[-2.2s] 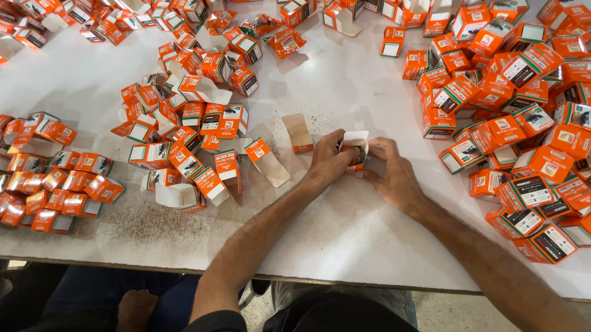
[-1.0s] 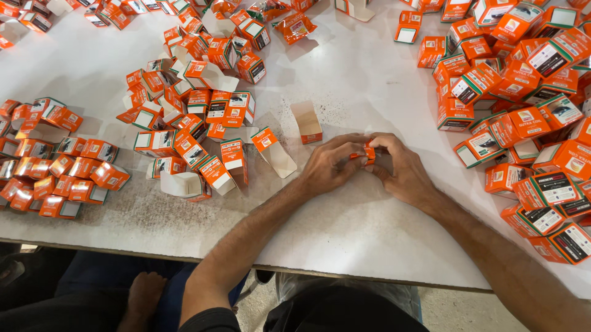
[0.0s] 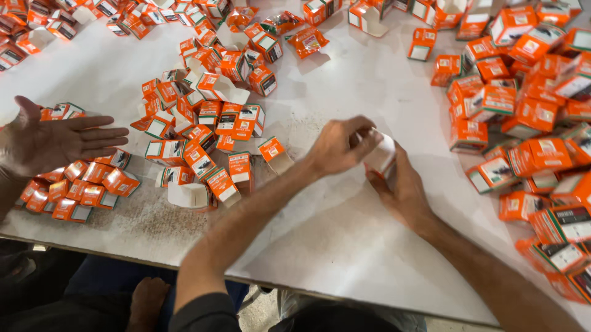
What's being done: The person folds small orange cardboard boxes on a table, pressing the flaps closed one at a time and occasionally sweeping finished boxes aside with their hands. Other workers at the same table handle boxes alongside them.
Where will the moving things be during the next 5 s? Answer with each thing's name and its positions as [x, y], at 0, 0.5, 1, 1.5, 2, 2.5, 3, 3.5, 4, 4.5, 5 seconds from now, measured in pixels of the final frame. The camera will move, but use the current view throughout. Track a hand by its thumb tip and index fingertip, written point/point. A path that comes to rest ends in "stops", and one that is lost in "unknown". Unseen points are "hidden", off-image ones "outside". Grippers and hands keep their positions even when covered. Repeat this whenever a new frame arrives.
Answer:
small orange cardboard box: [377, 151] [375, 164] [373, 160] [369, 164] [368, 165] [378, 166] [374, 167] [371, 163] [366, 161] [367, 162] [371, 169]
orange plastic packet: [307, 41] [307, 41] [328, 102] [334, 137] [339, 154] [349, 165] [375, 174] [367, 170] hidden hidden hidden
orange plastic packet with dark part: [282, 22] [282, 22] [348, 61] [342, 108] [336, 104] stops
orange plastic packet with green edge: [240, 18] [280, 30] [309, 38] [317, 71] stops
left hand: [373, 139]/[369, 132] [277, 6]/[252, 4] [362, 78]/[339, 52] [344, 137]/[337, 115] [340, 166]/[335, 133] [352, 169]/[346, 156] [371, 175]/[372, 147] [374, 157]/[369, 142] [367, 159]/[368, 152] [359, 153]/[367, 152] [371, 170]/[376, 154]
right hand: [369, 175]/[387, 143] [370, 197]/[384, 163] [367, 187]/[381, 155] [363, 176]/[371, 147] [368, 180]/[375, 145] [371, 183]/[376, 159] [368, 187]/[374, 157] [372, 183]/[378, 157] [373, 182]/[374, 152] [372, 182]/[373, 159] [373, 180]/[382, 160]

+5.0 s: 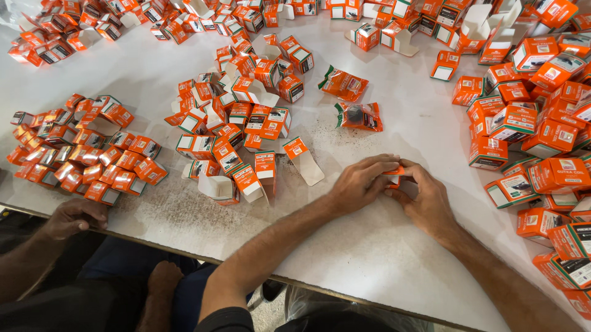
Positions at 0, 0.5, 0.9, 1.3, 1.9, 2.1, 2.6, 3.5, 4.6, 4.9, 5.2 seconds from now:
small orange cardboard box: [393, 176] [387, 180] [387, 177] [588, 124] hidden hidden hidden hidden hidden hidden hidden
small orange cardboard box: [303, 159] [303, 159] [303, 159] [303, 159] [384, 156] [402, 161] [396, 160] [394, 164] [388, 169] stops
orange plastic packet with dark part: [359, 116] [359, 116] [359, 116] [359, 116] [359, 116] [359, 116] [370, 137] [390, 168] [385, 171] [384, 172] hidden
left hand: [389, 182]/[396, 166] [385, 187]/[384, 178] [389, 201]/[388, 182] [361, 173]/[368, 158] [376, 158]/[368, 157] [399, 145]/[393, 150] [367, 146]/[366, 126] [396, 179]/[395, 163] [387, 164]/[379, 161] [375, 161]/[381, 164] [386, 164]/[385, 153]
right hand: [389, 192]/[399, 173] [385, 191]/[390, 171] [388, 195]/[385, 181] [463, 152]/[487, 129] [368, 213]/[388, 165] [392, 190]/[408, 156] [401, 183]/[408, 152] [395, 191]/[398, 163] [390, 198]/[396, 162] [392, 196]/[392, 165] [389, 194]/[395, 169]

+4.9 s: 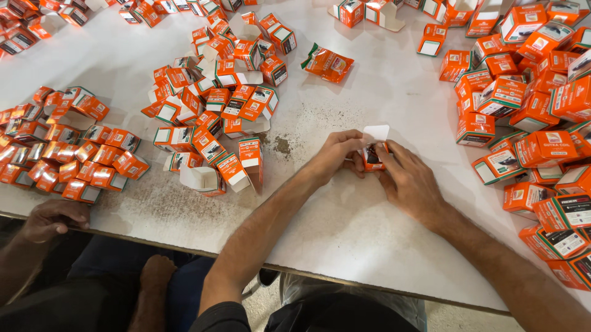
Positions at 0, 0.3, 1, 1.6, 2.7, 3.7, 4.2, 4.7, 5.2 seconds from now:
small orange cardboard box: [260, 103] [260, 103] [260, 103] [260, 103] hidden [386, 145] [387, 146] [398, 155] [388, 149]
orange plastic packet with green edge: [328, 64] [328, 64] [328, 64] [328, 64] [328, 64] [333, 61] [357, 111] [387, 159] [383, 154]
left hand: [363, 143]/[370, 146] [374, 145]/[373, 134] [377, 165]/[378, 152] [375, 172]/[376, 165] [291, 117]/[278, 94] [335, 81]/[345, 47] [362, 121]/[355, 101] [387, 164]/[384, 156] [391, 167]/[387, 149]
right hand: [381, 177]/[380, 146] [378, 175]/[383, 150] [380, 174]/[398, 144] [376, 177]/[385, 139] [378, 176]/[374, 153] [378, 166]/[388, 141] [382, 170]/[392, 139] [395, 176]/[397, 147] [382, 177]/[391, 151]

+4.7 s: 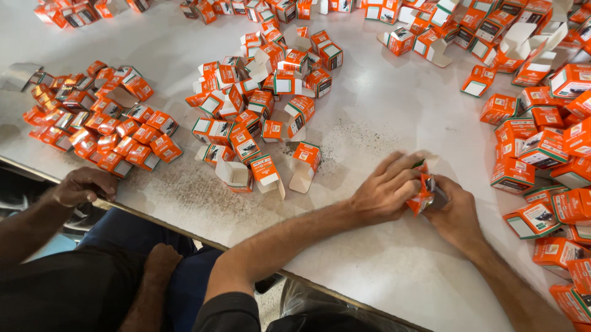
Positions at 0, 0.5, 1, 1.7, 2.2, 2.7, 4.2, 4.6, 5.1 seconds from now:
small orange cardboard box: [425, 187] [418, 179] [417, 180] [416, 180] [407, 181] [405, 182] [414, 191] stops
left hand: [416, 194]/[416, 185] [419, 197]/[418, 179] [418, 180]/[415, 163] [412, 177]/[406, 166] [402, 179]/[399, 175] [406, 176]/[398, 176] [410, 202]/[411, 191] [406, 208]/[415, 194] [404, 209]/[409, 179]
right hand: [418, 207]/[425, 179] [407, 206]/[419, 182] [408, 204]/[419, 175] [405, 205]/[423, 171] [405, 207]/[415, 178] [398, 206]/[410, 180] [406, 206]/[427, 183] [406, 206]/[425, 183] [418, 209]/[410, 174]

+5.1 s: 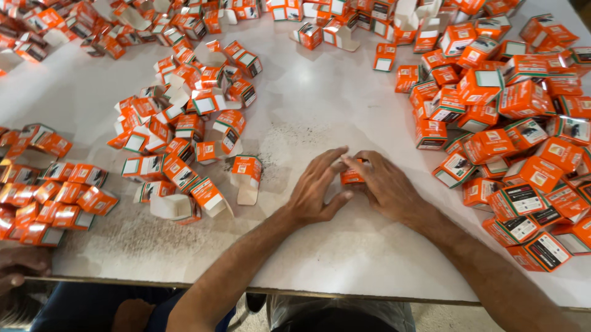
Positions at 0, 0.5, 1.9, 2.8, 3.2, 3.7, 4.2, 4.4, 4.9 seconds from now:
heap of open orange boxes: [188, 118] [188, 118] [167, 108] [141, 106] [146, 128] [161, 130] [154, 139] [147, 140] [147, 140]
left hand: [349, 191]/[345, 163] [346, 178]/[344, 159] [264, 84]/[245, 52] [249, 48]/[229, 16] [179, 43]/[145, 28] [235, 85]/[213, 46] [244, 111]/[231, 85] [243, 112]/[230, 87] [240, 111]/[224, 84]
right hand: [365, 187]/[347, 158] [452, 135]/[485, 107] [310, 164]/[311, 140] [303, 151]/[309, 124] [306, 160]/[312, 131] [309, 162]/[314, 133] [304, 160]/[310, 132] [306, 164]/[312, 137] [299, 162]/[305, 134]

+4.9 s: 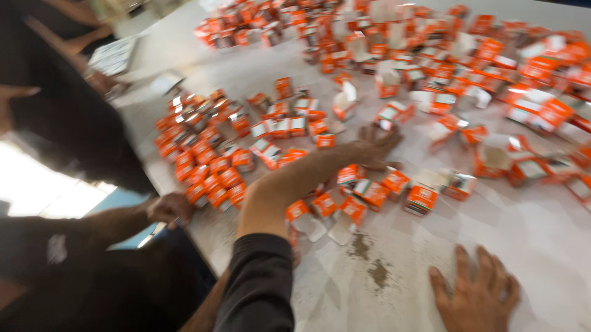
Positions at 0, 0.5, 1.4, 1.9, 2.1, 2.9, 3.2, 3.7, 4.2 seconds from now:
heap of open orange boxes: [305, 143] [305, 143] [316, 138] [320, 145] [325, 141] [321, 134] [319, 134] [309, 143] [313, 135]
small orange cardboard box: [421, 198] [421, 198] [421, 198] [421, 198] [421, 198] [390, 146] [393, 154] stops
small orange cardboard box: outside outside outside [567, 185] hidden hidden hidden hidden hidden
left hand: [403, 170]/[404, 133] [505, 112]/[524, 89] [460, 118]/[467, 89] [575, 245]/outside [495, 168]/[497, 143] [397, 182]/[402, 163] [361, 249]/[373, 226] [310, 251]/[320, 218] [328, 208]/[335, 183]
right hand: [433, 270]/[460, 248] [428, 274]/[461, 252] [427, 273]/[458, 251] [430, 274]/[461, 251] [428, 274]/[459, 252] [433, 264]/[461, 242] [433, 260]/[460, 239] [434, 255]/[461, 233] [434, 251]/[460, 231]

